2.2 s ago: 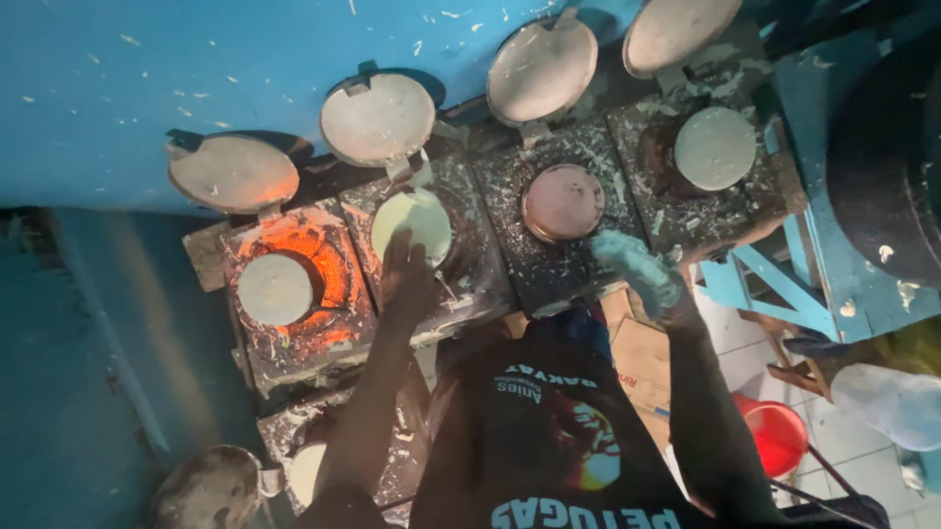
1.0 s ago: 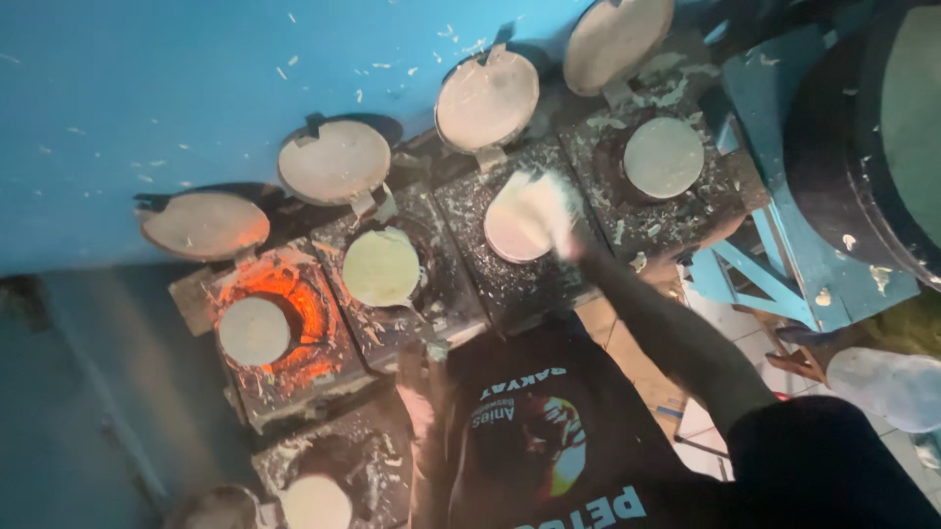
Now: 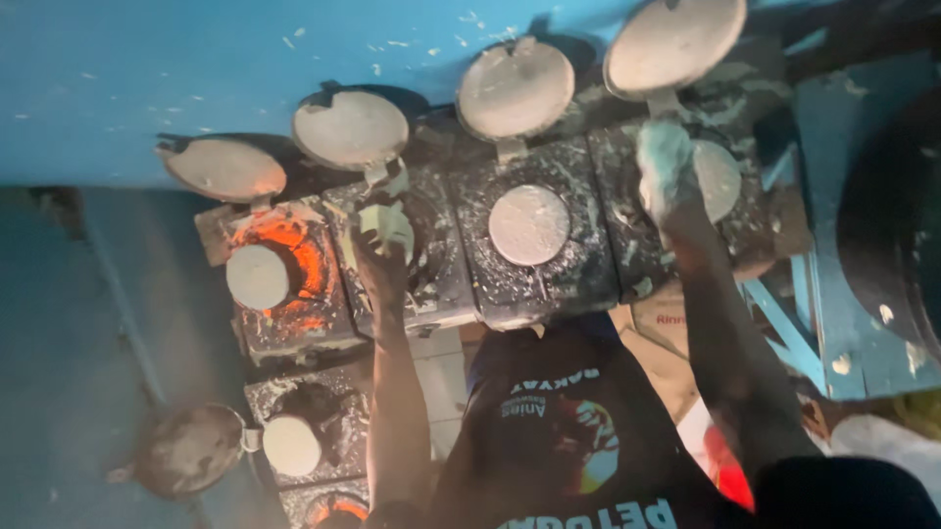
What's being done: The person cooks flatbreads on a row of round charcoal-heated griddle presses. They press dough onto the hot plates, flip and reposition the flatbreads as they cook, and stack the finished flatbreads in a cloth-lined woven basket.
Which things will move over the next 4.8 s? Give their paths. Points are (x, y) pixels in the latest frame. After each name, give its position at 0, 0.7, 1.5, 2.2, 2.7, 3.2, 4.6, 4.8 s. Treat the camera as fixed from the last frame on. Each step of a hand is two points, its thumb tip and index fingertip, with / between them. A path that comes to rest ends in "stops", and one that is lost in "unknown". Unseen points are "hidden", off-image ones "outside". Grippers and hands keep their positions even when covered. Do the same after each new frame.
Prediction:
lump of sticky white dough: (662, 156) (585, 268) (471, 240) (387, 206) (398, 241) (412, 215) (359, 247) (362, 203)
stack of pale yellow flatbreads: (382, 229) (377, 233) (238, 373) (292, 434) (284, 441) stops
left hand: (397, 236)/(365, 215) (407, 223)/(382, 227) (239, 403)/(236, 393) (325, 454)/(313, 441) (325, 467)/(284, 449) (284, 364)/(260, 345) (295, 294)/(275, 266) (252, 272)/(244, 259)
right hand: (641, 177)/(639, 160) (579, 286)/(563, 265) (466, 228)/(451, 220) (389, 231)/(385, 216) (398, 267)/(395, 254) (417, 234)/(422, 221) (346, 205)/(343, 236) (340, 195)/(347, 200)

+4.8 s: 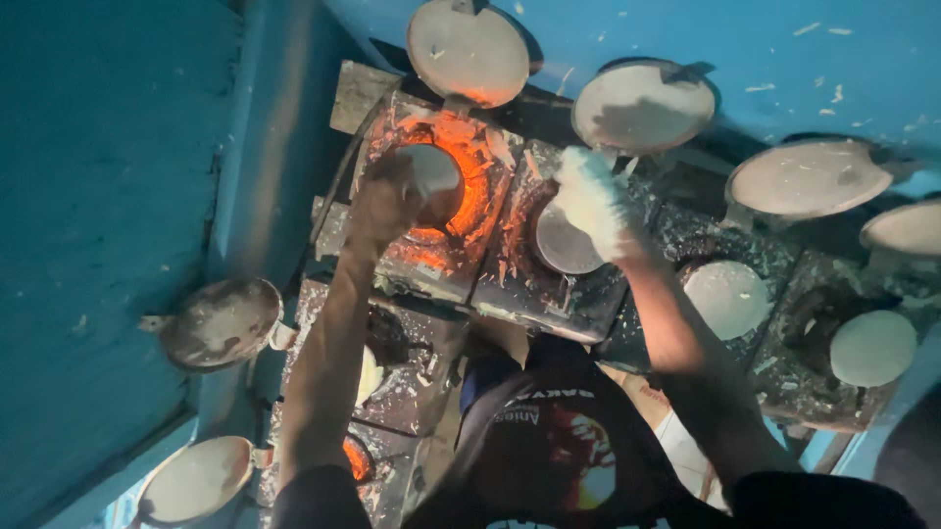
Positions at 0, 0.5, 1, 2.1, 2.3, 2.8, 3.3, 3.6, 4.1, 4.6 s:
lump of sticky white dough: (588, 191) (422, 173) (432, 160) (447, 130) (480, 99) (447, 279) (327, 348) (345, 360) (350, 377) (348, 315)
stack of pale yellow flatbreads: (363, 375) (363, 375) (363, 375) (363, 375) (337, 365) (302, 371) (299, 491) (307, 490) stops
thin round white flatbread: (422, 182) (283, 322) (344, 356) hidden hidden hidden hidden hidden hidden hidden
left hand: (415, 182)/(414, 162) (316, 361)/(304, 337) (385, 399)/(359, 371) (377, 391)/(352, 371) (385, 382)/(348, 364) (308, 389)/(300, 376) (323, 499)/(309, 489) (355, 497)/(336, 489) (361, 513)/(331, 503) (350, 512)/(332, 508)
right hand: (583, 173)/(562, 172) (423, 189)/(397, 174) (434, 188)/(426, 159) (435, 132)/(445, 111) (454, 127)/(466, 108) (434, 229)/(411, 249) (333, 366)/(310, 367) (353, 380)/(324, 362) (347, 382)/(314, 362) (339, 340)/(324, 313)

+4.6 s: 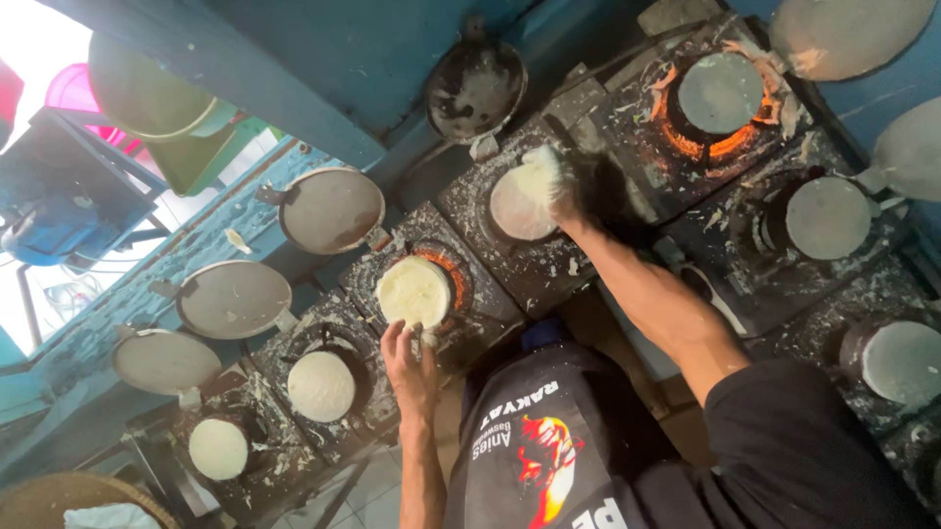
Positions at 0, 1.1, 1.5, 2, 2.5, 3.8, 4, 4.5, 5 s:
lump of sticky white dough: (540, 178) (580, 205) (416, 278) (424, 279) (433, 261) (474, 273) (438, 310) (425, 337) (333, 381)
stack of pale yellow flatbreads: (413, 292) (336, 283) (315, 372) (320, 381) (320, 381) (320, 381) (320, 378) (162, 429) (218, 447)
left hand: (427, 340)/(415, 325) (330, 305)/(315, 290) (334, 398)/(326, 386) (348, 415)/(338, 394) (353, 440)/(339, 424) (367, 385)/(324, 379) (365, 389)/(344, 380) (181, 455)/(166, 442) (268, 473)/(245, 455)
right hand: (517, 194)/(518, 164) (578, 168)/(555, 172) (409, 284)/(395, 273) (417, 284)/(405, 247) (418, 280)/(406, 247) (474, 220)/(436, 246) (449, 326)/(421, 293) (414, 319)/(397, 314) (330, 405)/(322, 383)

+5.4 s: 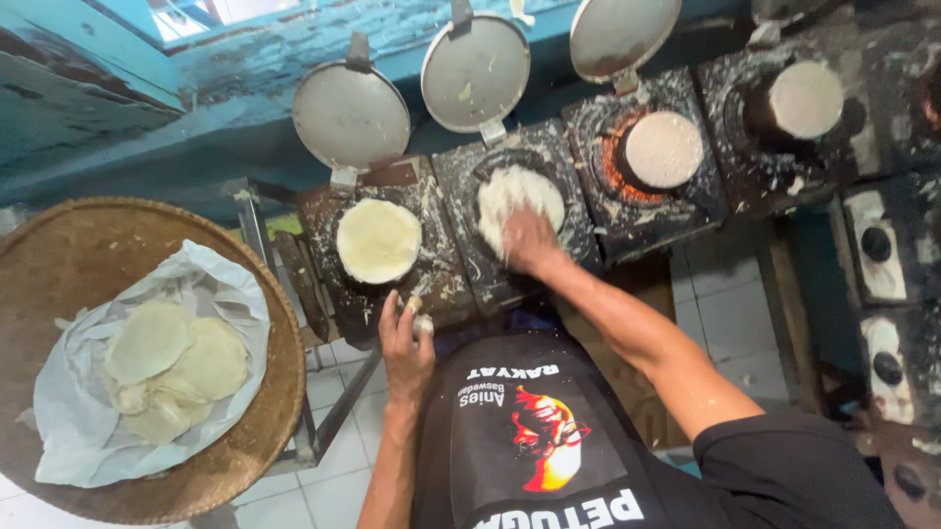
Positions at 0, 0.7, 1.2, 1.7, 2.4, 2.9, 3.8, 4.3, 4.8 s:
lump of sticky white dough: (516, 204) (524, 188) (561, 170) (598, 193) (537, 278) (495, 304) (388, 244) (380, 241) (381, 222)
stack of pale yellow flatbreads: (378, 241) (378, 241) (376, 240) (372, 240) (192, 328) (194, 340) stops
left hand: (422, 324)/(412, 299) (419, 328)/(411, 309) (421, 253)/(393, 240) (419, 242)/(387, 238) (170, 341)/(168, 318) (180, 354)/(142, 345) (307, 396)/(285, 372) (307, 398)/(290, 377) (388, 302)/(367, 275)
right hand: (490, 230)/(490, 199) (502, 210)/(501, 182) (577, 146)/(556, 139) (605, 164)/(562, 174) (555, 233)/(517, 241) (505, 259)/(471, 268) (369, 263)/(373, 247) (355, 263)/(356, 245) (351, 251)/(346, 223)

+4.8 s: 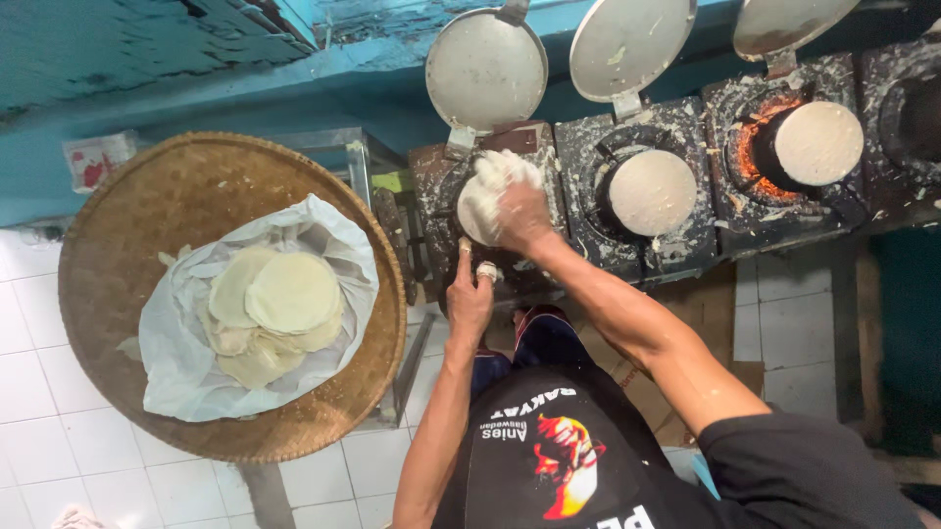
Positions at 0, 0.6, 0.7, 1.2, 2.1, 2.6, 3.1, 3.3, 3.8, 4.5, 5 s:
lump of sticky white dough: (497, 188) (551, 172) (561, 160) (517, 171) outside outside hidden hidden hidden outside outside
left hand: (483, 272)/(462, 242) (482, 284)/(452, 256) (480, 295)/(445, 269) (483, 303)/(437, 280) (606, 390)/(597, 354) (815, 504)/(830, 496) outside outside outside outside outside
right hand: (463, 216)/(458, 185) (579, 136)/(533, 138) (566, 147)/(527, 143) (518, 160)/(495, 156) outside outside outside outside outside outside outside

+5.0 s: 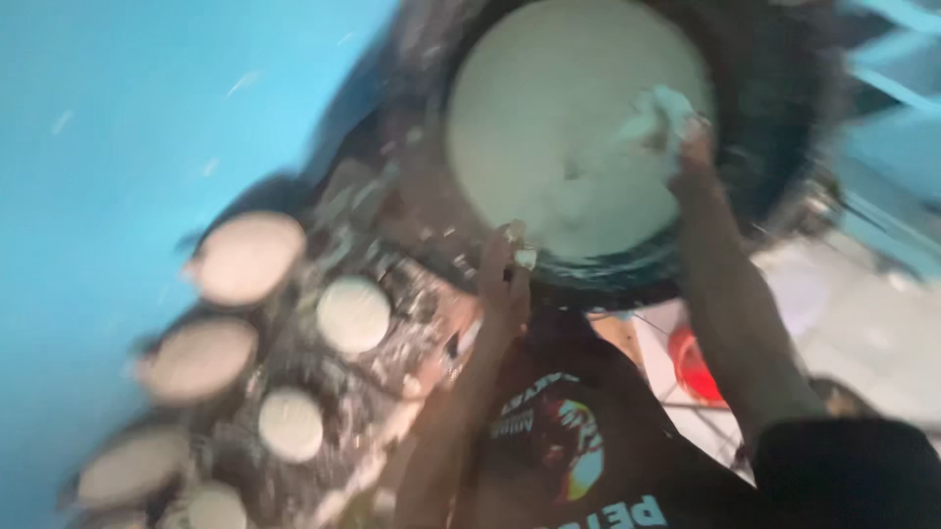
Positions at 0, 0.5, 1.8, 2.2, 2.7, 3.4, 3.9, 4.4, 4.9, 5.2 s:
lump of sticky white dough: (651, 125) (612, 138) (512, 353) (509, 346) (467, 354) (370, 286) (363, 277) (361, 351) (348, 334) (329, 360)
thin round white flatbread: (353, 314) (353, 314) (353, 314) (354, 313) (285, 321) (302, 411) (293, 417) stops
left hand: (515, 264)/(504, 239) (384, 295)/(328, 279) (387, 310)/(358, 288) (367, 335)/(361, 313) (269, 331)/(268, 318) (333, 436)/(324, 418) (346, 404)/(320, 407) (346, 403)/(318, 409) (341, 410)/(322, 410) (327, 414)/(311, 411)
right hand: (644, 118)/(635, 107) (608, 119)/(596, 106) (539, 350)/(515, 340) (507, 338)/(486, 327) (467, 335)/(446, 326) (370, 300)/(359, 279) (363, 292)/(348, 271) (363, 362)/(340, 350) (354, 357)/(330, 341) (329, 385)/(312, 360)

